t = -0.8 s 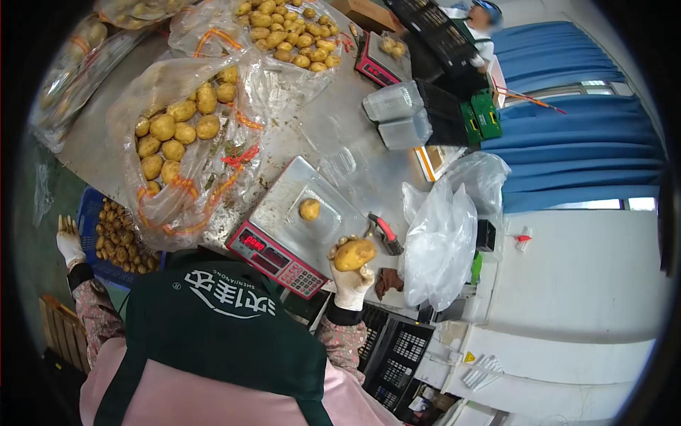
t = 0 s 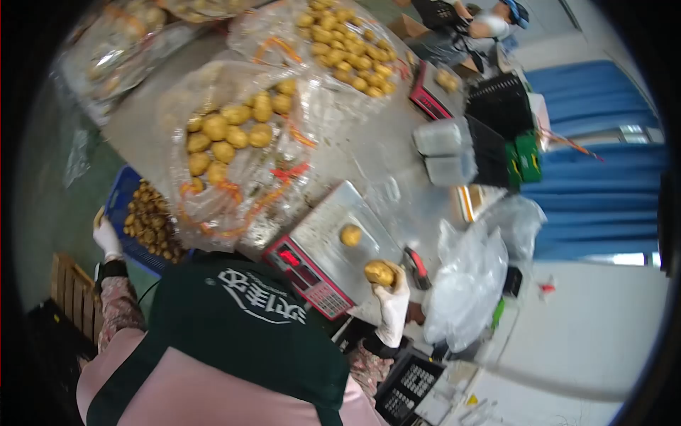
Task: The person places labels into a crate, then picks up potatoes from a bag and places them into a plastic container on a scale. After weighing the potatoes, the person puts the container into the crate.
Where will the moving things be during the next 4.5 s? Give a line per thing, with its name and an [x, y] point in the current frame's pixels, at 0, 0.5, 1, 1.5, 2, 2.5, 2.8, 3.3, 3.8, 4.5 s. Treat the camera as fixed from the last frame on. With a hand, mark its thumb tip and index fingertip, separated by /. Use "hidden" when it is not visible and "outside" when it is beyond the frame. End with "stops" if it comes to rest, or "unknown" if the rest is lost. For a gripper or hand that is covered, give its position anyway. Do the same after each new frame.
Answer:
oblong yellow potato: [380, 274] [361, 265] [363, 258] [368, 268] stops
large yellow potato: hidden hidden hidden [193, 170] [220, 209] [238, 225] [255, 228] [379, 246] [373, 249] [373, 249]
left hand: [104, 214]/[104, 207] [206, 175]/[209, 161] [224, 197]/[217, 168] [174, 158]/[197, 153] [224, 223]/[226, 189] [220, 207]/[237, 200] [237, 195]/[246, 201] [243, 194]/[253, 199] [199, 175]/[209, 177] [133, 145]/[118, 131]
right hand: [374, 285]/[384, 265] [372, 269]/[384, 252] [371, 262]/[376, 251] [315, 245]/[313, 234] [239, 205]/[238, 189] [261, 197]/[272, 182] [255, 245]/[264, 216] [372, 250]/[390, 237] [405, 254]/[411, 249] [345, 248]/[355, 227]

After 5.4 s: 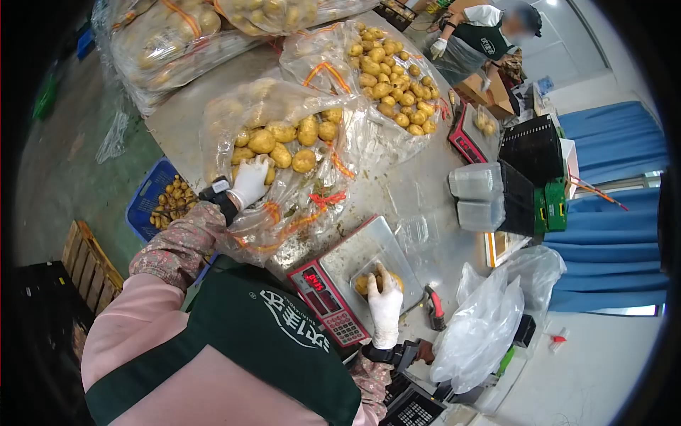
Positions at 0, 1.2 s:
round yellow potato: [265, 173] [385, 270]
left hand: [264, 181]/[268, 162] [315, 228]/[327, 225]
right hand: [371, 278]/[380, 265] [380, 271]/[401, 272]

